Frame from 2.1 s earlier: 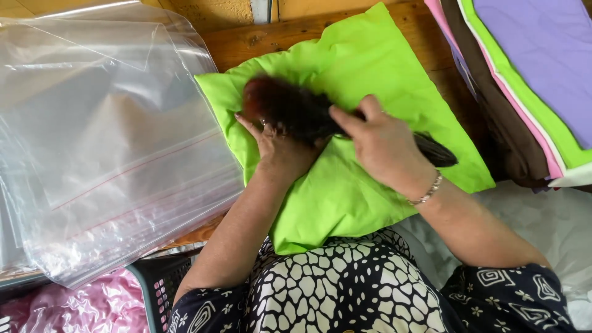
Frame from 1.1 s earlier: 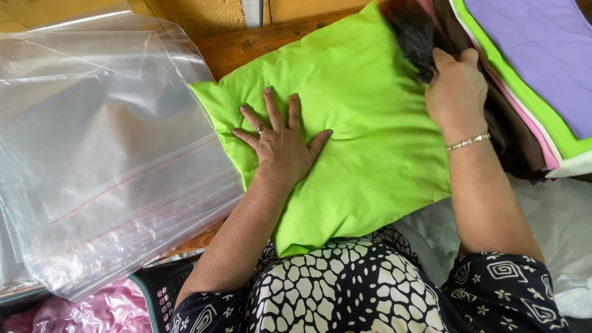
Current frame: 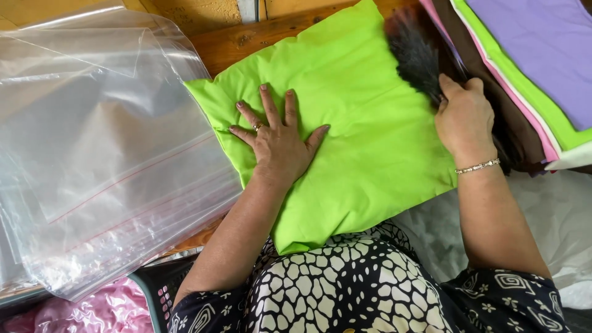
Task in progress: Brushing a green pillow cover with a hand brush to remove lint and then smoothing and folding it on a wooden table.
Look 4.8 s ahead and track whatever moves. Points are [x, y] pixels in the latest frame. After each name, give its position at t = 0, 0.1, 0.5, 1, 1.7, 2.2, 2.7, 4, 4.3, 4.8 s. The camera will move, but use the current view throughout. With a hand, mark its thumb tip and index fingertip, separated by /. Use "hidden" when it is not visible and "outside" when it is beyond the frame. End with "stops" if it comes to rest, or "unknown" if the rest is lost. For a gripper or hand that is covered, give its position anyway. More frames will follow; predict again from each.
lime green pillow: [333, 128] [333, 127] [333, 127] [345, 105] [339, 114] [335, 116] [329, 115] [325, 111] [326, 117] [317, 116]
dark feather hand brush: [439, 93] [412, 98] [426, 99] [403, 17] [440, 70] [432, 93] [404, 117] [442, 81] stops
left hand: [325, 127]/[287, 91] [326, 126]/[287, 91] [316, 117]/[281, 92] [308, 138]/[303, 150] [333, 129]/[311, 92] [328, 131]/[308, 96] [328, 131]/[305, 98] [356, 150]/[339, 114] [346, 152]/[332, 122] [339, 160]/[330, 127]
right hand: [442, 104]/[437, 80] [425, 120]/[417, 89] [413, 114]/[432, 92] [406, 22]/[410, 16] [445, 76]/[444, 61] [438, 108]/[433, 87] [415, 138]/[407, 115] [372, 96]/[387, 68] [361, 130]/[370, 99] [360, 110]/[376, 75]

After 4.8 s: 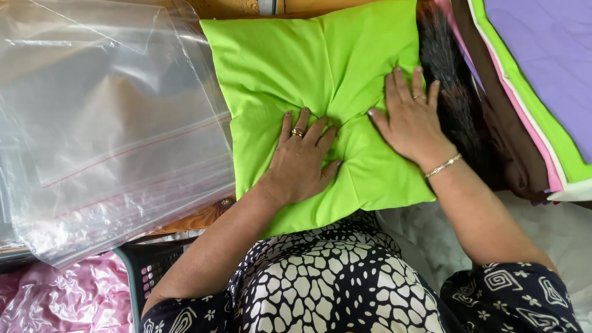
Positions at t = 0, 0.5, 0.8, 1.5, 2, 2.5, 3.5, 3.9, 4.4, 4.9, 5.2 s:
lime green pillow: [324, 116] [333, 120] [339, 126] [337, 149] [338, 144] [357, 127] [337, 99] [339, 128] [336, 134] [336, 132] [323, 143]
left hand: [340, 163]/[336, 128] [343, 166]/[327, 126] [322, 163]/[327, 127] [352, 172]/[333, 116] [311, 138]/[318, 137] [331, 141]/[321, 107] [310, 150]/[303, 115] [289, 167]/[291, 175] [333, 107]/[313, 66] [319, 111]/[305, 85] [306, 117]/[308, 76]
right hand: [368, 116]/[389, 82] [363, 145]/[373, 112] [342, 161]/[351, 143] [376, 132]/[349, 106] [407, 85]/[429, 93] [361, 145]/[372, 108] [331, 166]/[334, 130] [383, 160]/[385, 151] [373, 82]/[384, 50] [357, 74]/[379, 37] [333, 108]/[328, 104]

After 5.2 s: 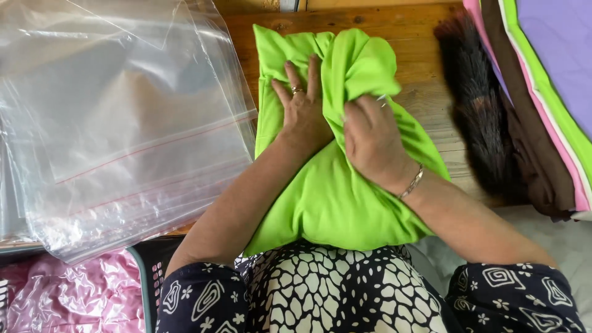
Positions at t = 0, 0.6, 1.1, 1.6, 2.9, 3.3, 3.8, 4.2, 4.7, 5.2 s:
lime green pillow: [340, 148] [352, 142] [356, 132] [359, 110] [353, 101] [348, 97] [341, 111] [358, 134] [360, 133] [358, 107]
left hand: [324, 119]/[328, 77] [358, 147]/[345, 101] [303, 125]/[302, 114] [334, 154]/[330, 124] [311, 158]/[289, 156] [351, 174]/[350, 149] [341, 126]/[317, 81] [324, 113]/[296, 68] [317, 109]/[312, 104] [359, 169]/[332, 163]
right hand: [353, 113]/[349, 109] [356, 133]/[366, 89] [429, 104]/[427, 101] [353, 173]/[356, 138] [425, 152]/[430, 139] [389, 174]/[381, 145] [382, 144]/[377, 105] [414, 114]/[417, 84] [384, 98]/[421, 66] [344, 32]/[362, 26]

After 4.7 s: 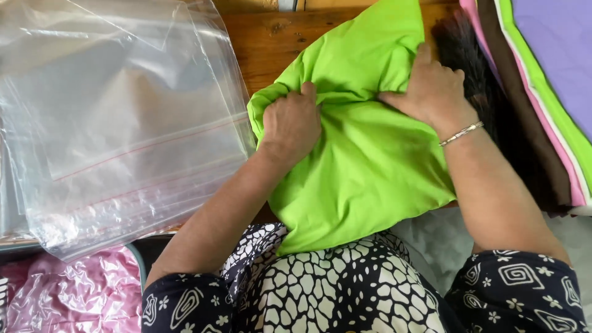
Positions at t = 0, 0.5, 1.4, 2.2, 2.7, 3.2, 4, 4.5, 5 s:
lime green pillow: [356, 130] [353, 103] [351, 112] [336, 102] stops
left hand: [313, 106]/[308, 101] [355, 165]/[328, 159] [319, 142]/[329, 125] [360, 155]/[382, 124] [355, 157]/[364, 106] [365, 153]/[367, 100] [378, 149]/[369, 100] [378, 147]/[367, 101] [381, 151]/[369, 104]
right hand: [380, 95]/[416, 62] [338, 29]/[355, 22] [371, 134]/[365, 107] [398, 137]/[406, 131] [379, 148]/[380, 139] [376, 140]/[373, 125] [367, 136]/[368, 127] [374, 140]/[368, 131] [373, 136]/[368, 132]

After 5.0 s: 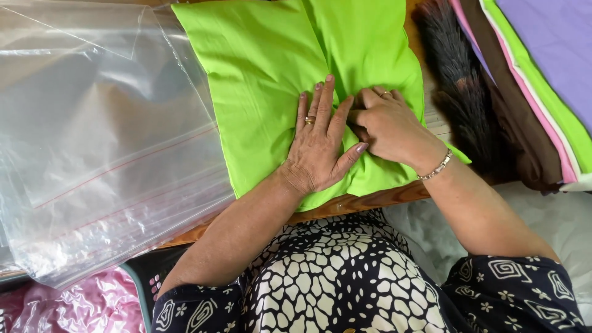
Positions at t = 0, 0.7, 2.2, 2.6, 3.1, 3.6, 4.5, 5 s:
dark feather hand brush: [461, 86] [461, 86] [461, 86] [461, 86] [461, 86] [461, 86] [381, 119] [375, 76]
left hand: [368, 147]/[352, 100] [370, 153]/[367, 113] [368, 154]/[366, 115] [368, 155]/[365, 117] [369, 156]/[369, 114] [364, 155]/[361, 125] [397, 177]/[393, 149] [361, 126]/[351, 108]
right hand: [360, 131]/[355, 127] [387, 120]/[382, 109] [376, 111]/[374, 85] [375, 105]/[375, 83] [392, 112]/[395, 96] [390, 115]/[391, 105] [404, 132]/[389, 111] [396, 98]/[386, 73]

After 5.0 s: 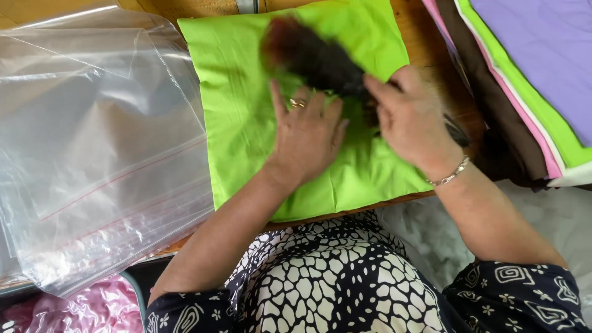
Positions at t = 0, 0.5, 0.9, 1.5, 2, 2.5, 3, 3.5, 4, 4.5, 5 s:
lime green pillow: [305, 113] [308, 110] [312, 107] [344, 123] [340, 126] [340, 128] [339, 134] [346, 124] [349, 124] [349, 123] [340, 130]
dark feather hand brush: [356, 83] [384, 60] [434, 75] [432, 26] [345, 79] [402, 70] [431, 62] [335, 76] [324, 107] [372, 104] [429, 89]
left hand: [345, 132]/[335, 115] [331, 122]/[315, 90] [329, 120]/[311, 88] [319, 76]/[306, 101] [335, 126]/[320, 105] [346, 132]/[320, 88] [292, 91]/[254, 66] [308, 101]/[244, 61] [317, 108]/[258, 60] [312, 110]/[292, 81] [277, 85]/[292, 79]
right hand: [378, 103]/[368, 81] [394, 86]/[387, 71] [432, 78]/[428, 74] [453, 50]/[450, 38] [356, 103]/[343, 78] [413, 93]/[403, 63] [436, 86]/[431, 54] [352, 106]/[332, 82] [343, 122]/[320, 99] [401, 114]/[383, 91] [428, 107]/[443, 110]

